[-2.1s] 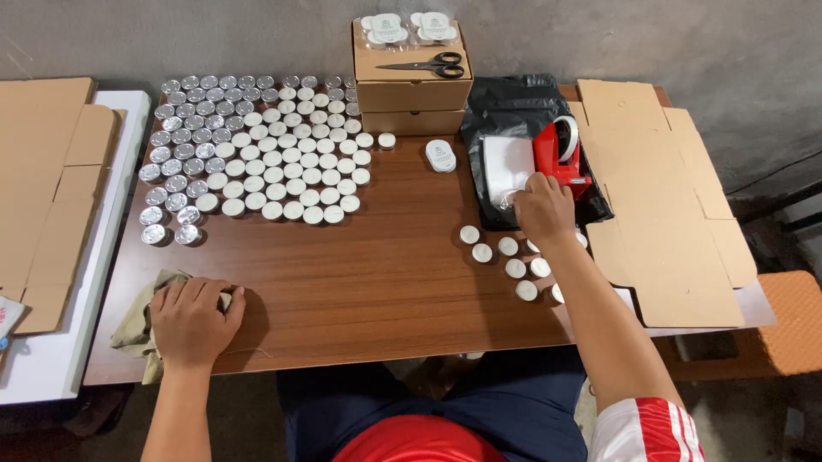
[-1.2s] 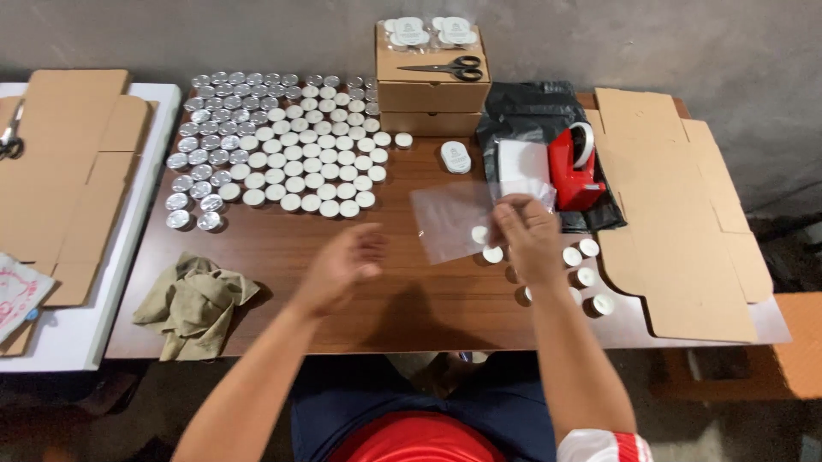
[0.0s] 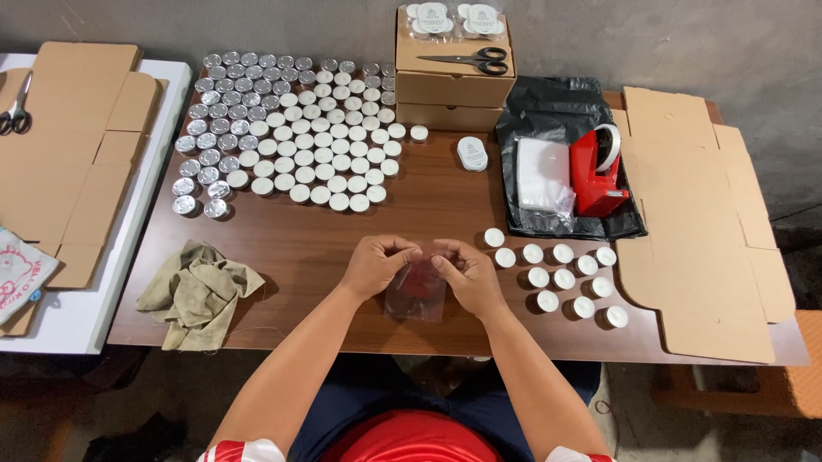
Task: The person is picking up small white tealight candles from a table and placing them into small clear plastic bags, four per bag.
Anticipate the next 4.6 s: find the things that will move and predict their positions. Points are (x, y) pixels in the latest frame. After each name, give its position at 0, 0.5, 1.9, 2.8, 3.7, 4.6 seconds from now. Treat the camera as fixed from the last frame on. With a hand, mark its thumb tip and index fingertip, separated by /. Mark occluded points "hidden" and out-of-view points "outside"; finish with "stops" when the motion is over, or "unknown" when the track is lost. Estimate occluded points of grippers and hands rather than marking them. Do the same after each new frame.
small clear plastic bag: (416, 287) (402, 287) (440, 219) (401, 233) (380, 229) (383, 224)
white tealight candle: (495, 237) (495, 237) (475, 246) (454, 261) (441, 257) (429, 258)
left hand: (420, 250)/(420, 247) (423, 265)/(413, 260) (399, 241)/(407, 222) (420, 250)/(421, 240) (406, 233)/(398, 228) (417, 243)/(409, 233)
right hand: (435, 259)/(434, 246) (449, 248)/(450, 245) (472, 215)/(473, 220) (429, 250)/(429, 256) (433, 268)/(427, 243) (427, 259)/(428, 248)

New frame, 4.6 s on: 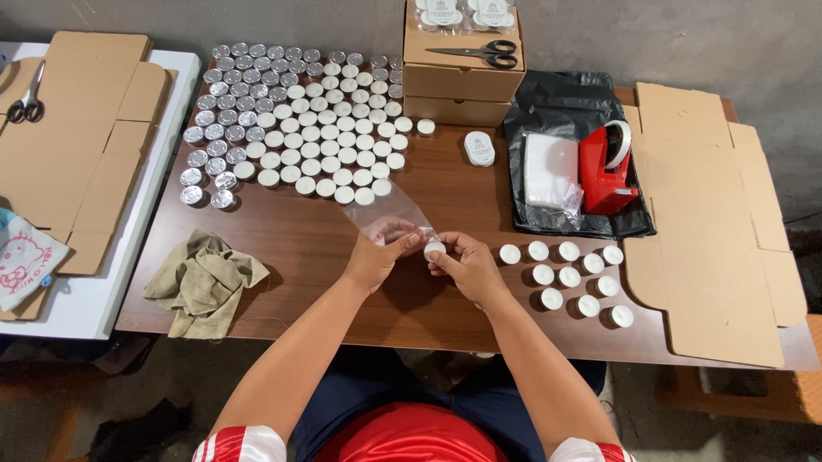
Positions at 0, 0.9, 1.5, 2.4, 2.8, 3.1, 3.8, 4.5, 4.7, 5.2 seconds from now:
small clear plastic bag: (388, 216) (398, 229) (389, 226) (396, 225) (398, 233) (401, 234) (414, 233) (424, 237) stops
white tealight candle: (434, 250) (435, 243) (428, 257) (437, 243) (433, 242) (423, 237) (427, 230) stops
white tealight candle: (509, 254) (509, 254) (509, 254) (509, 254) (509, 254) (509, 254) (509, 254) (505, 254) (501, 258) (466, 273)
left hand: (422, 235)/(414, 225) (424, 247)/(422, 228) (420, 236)/(413, 227) (423, 240)/(421, 226) (432, 251)/(427, 232) (428, 245)/(424, 234) (420, 242)/(430, 236) (416, 240)/(431, 242) (419, 245)/(433, 248) (424, 298)/(423, 264)
right hand: (432, 252)/(433, 240) (432, 247)/(437, 237) (426, 260)/(431, 239) (435, 246)/(445, 232) (433, 246)/(440, 232) (429, 254)/(445, 219) (440, 246)/(437, 242) (505, 269)/(498, 238) (503, 265)/(493, 246) (460, 280)/(462, 259)

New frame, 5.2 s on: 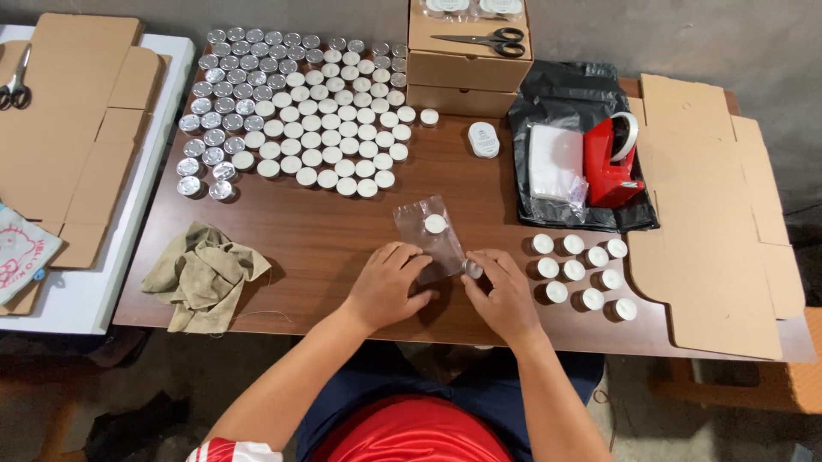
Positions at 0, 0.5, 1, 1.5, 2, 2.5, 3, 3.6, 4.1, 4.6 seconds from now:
white tealight candle: (474, 268) (478, 267) (482, 267) (487, 269) (484, 269) (482, 271) (456, 281) (445, 275) (427, 274) (418, 255)
left hand: (430, 293)/(430, 259) (441, 289)/(430, 266) (433, 276)/(428, 273) (442, 300)/(442, 271) (441, 283)/(444, 280) (438, 276)/(441, 272) (448, 269)/(446, 262) (429, 287)/(431, 277) (421, 290)/(418, 288) (411, 278)/(414, 279)
right hand: (467, 275)/(470, 255) (472, 276)/(482, 254) (475, 276)/(481, 254) (482, 272)/(490, 260) (479, 276)/(487, 262) (475, 276)/(484, 261) (455, 290)/(457, 274) (451, 287)/(460, 286) (442, 291)/(438, 288) (447, 300)/(427, 277)

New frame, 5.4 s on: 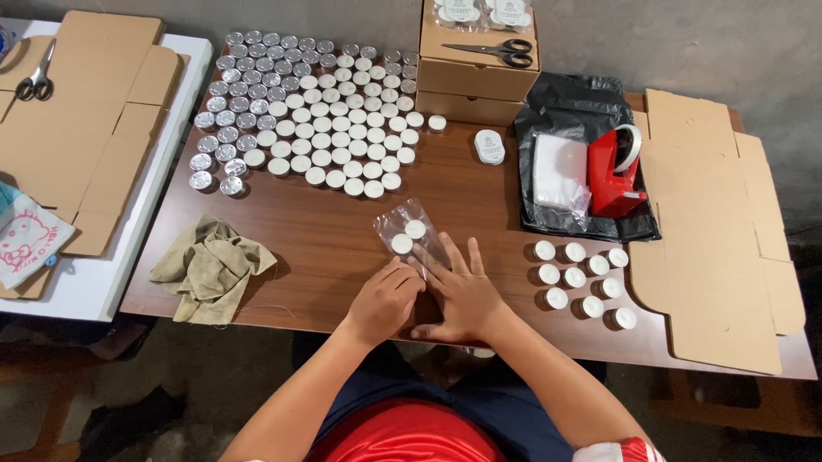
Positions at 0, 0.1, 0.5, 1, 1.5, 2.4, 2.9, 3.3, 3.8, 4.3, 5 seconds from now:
white tealight candle: (545, 250) (545, 250) (545, 250) (545, 250) (519, 258) (470, 274) (468, 274) (469, 276) (469, 275) (461, 291) (466, 278)
left hand: (415, 288)/(418, 286) (414, 291)/(418, 288) (422, 295)/(424, 291) (425, 286)/(419, 256) (439, 305)/(422, 254) (425, 296)/(425, 279) (424, 288)/(420, 278) (417, 286)/(415, 280) (423, 277)/(423, 277) (424, 275)/(423, 276) (427, 287)/(430, 286)
right hand: (416, 338)/(413, 260) (410, 338)/(408, 256) (410, 335)/(407, 254) (414, 326)/(412, 254) (509, 259)/(513, 248) (465, 283)/(465, 259) (464, 281)/(466, 263) (465, 282)/(466, 265) (467, 284)/(469, 262) (457, 300)/(460, 280) (465, 283)/(471, 268)

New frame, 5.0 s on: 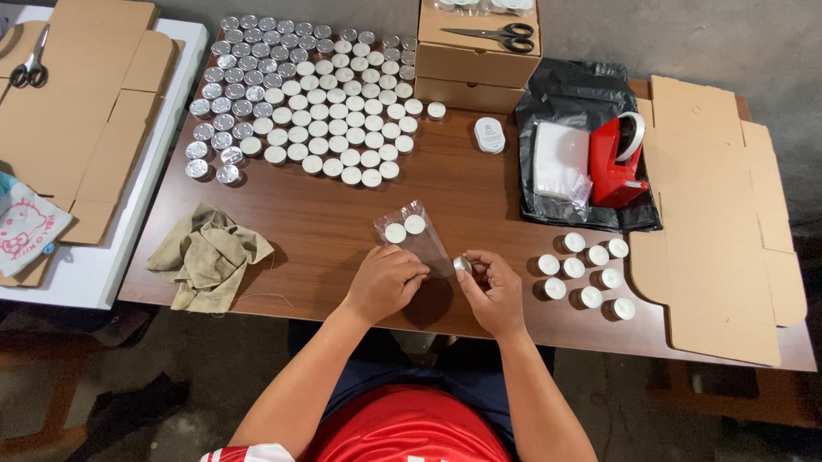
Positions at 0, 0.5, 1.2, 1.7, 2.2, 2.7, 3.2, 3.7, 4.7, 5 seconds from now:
white tealight candle: (462, 266) (447, 283) (446, 282) (445, 278) (451, 272) (442, 269) (431, 251) (422, 234) stops
right hand: (462, 271)/(467, 256) (442, 292)/(445, 271) (445, 294)/(455, 266) (446, 289)/(457, 261) (453, 282)/(465, 258) (442, 284)/(459, 288) (442, 282)/(440, 269) (434, 307)/(429, 252) (533, 277)/(543, 251) (530, 270)/(539, 248)

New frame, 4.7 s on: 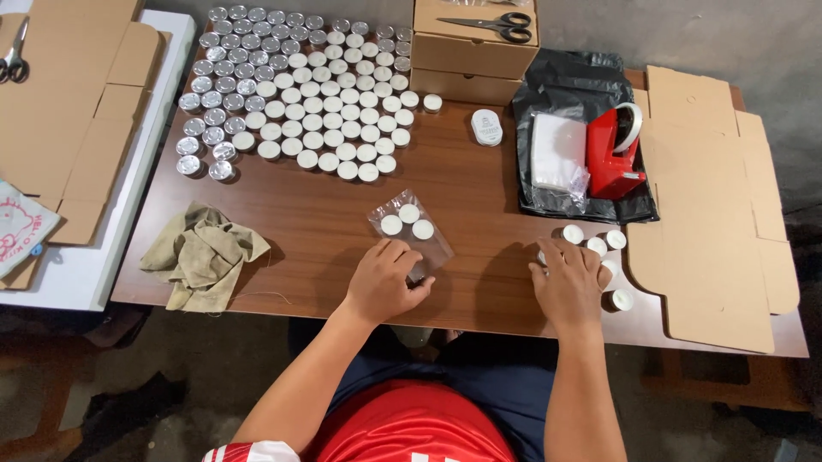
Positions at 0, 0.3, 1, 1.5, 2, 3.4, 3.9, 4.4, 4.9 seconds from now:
white tealight candle: (543, 257) (536, 255) (455, 266) (433, 264) (414, 251) (399, 231) stops
left hand: (428, 277)/(417, 261) (425, 273)/(417, 262) (421, 284)/(413, 266) (420, 282)/(413, 271) (415, 279)/(408, 276) (412, 267)/(409, 269) stops
right hand: (532, 269)/(541, 243) (528, 262)/(537, 240) (450, 276)/(460, 254) (442, 274)/(446, 263) (442, 277)/(433, 272) (414, 303)/(428, 248) (412, 303)/(426, 237) (413, 303)/(429, 237) (438, 273)/(435, 265)

